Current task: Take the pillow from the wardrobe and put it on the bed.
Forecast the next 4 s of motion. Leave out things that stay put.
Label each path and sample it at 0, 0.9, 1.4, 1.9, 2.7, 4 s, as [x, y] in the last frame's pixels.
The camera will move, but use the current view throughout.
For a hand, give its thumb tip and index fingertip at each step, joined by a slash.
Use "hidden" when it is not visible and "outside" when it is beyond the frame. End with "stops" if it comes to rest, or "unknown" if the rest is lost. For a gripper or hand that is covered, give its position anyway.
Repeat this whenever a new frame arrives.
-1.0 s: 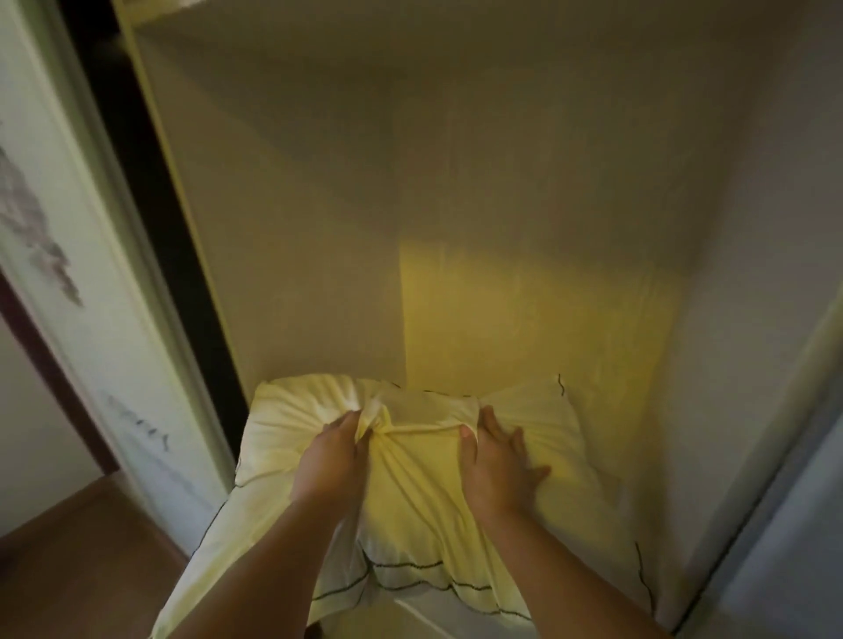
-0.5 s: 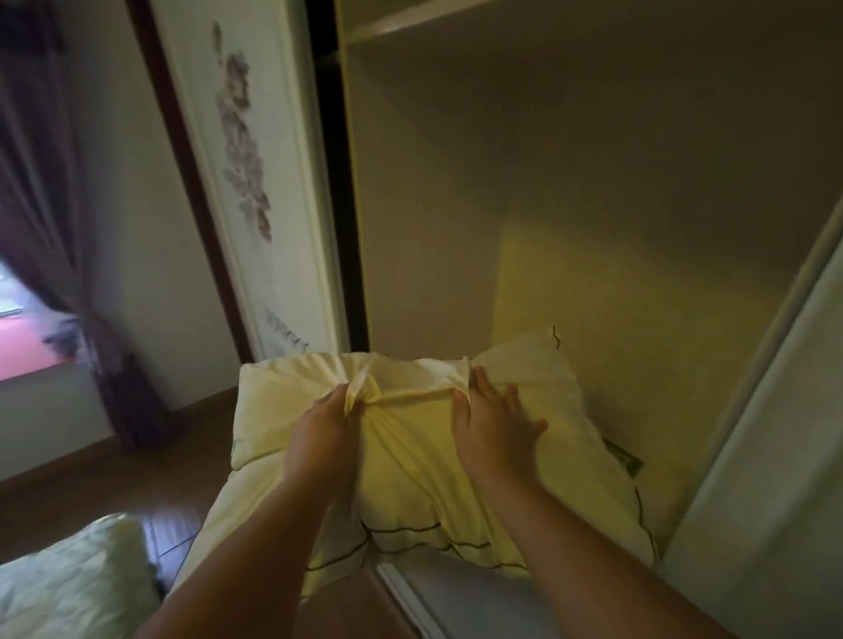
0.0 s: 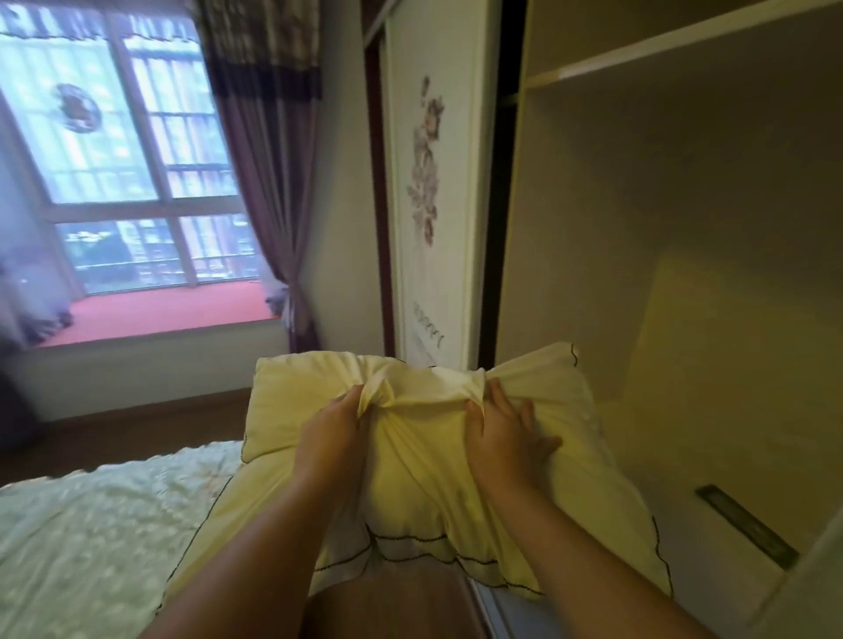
pale yellow pillow with dark piping: [416, 464] outside hidden hidden hidden hidden
left hand: [366, 404]/[374, 388] outside unknown
right hand: [473, 399]/[488, 377] outside unknown

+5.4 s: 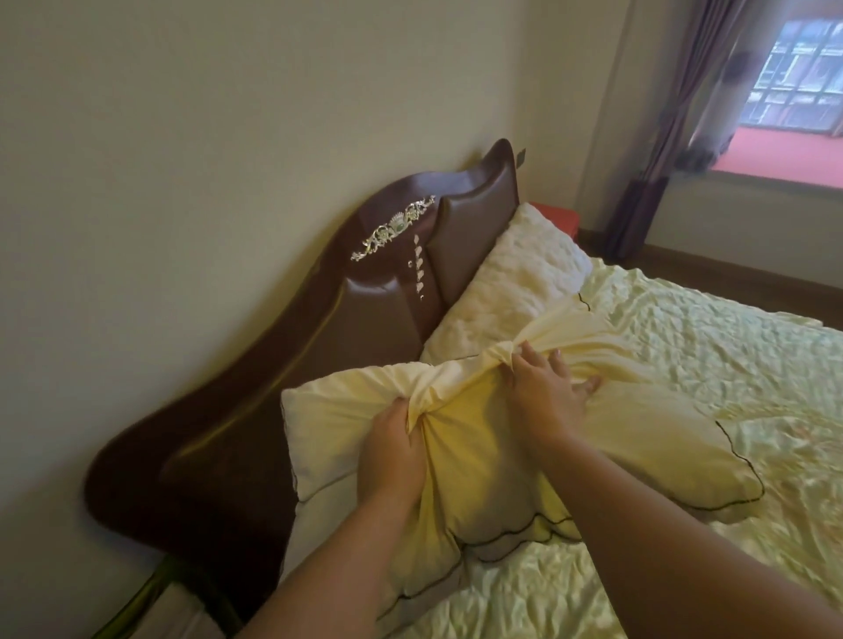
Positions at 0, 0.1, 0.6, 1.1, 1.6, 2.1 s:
pale yellow pillow with dark piping: [474, 464] [469, 452] [443, 441] [454, 444] [455, 455] [439, 464]
left hand: [412, 412]/[422, 404] [412, 410]/[418, 397] [434, 448]/[419, 446] [408, 473]/[383, 443] [388, 447]/[395, 456] [371, 451]/[372, 457]
right hand: [510, 367]/[503, 353] [499, 367]/[491, 353] [435, 380]/[434, 376] [451, 409]/[474, 368] [481, 409]/[471, 404] [451, 412]/[452, 409]

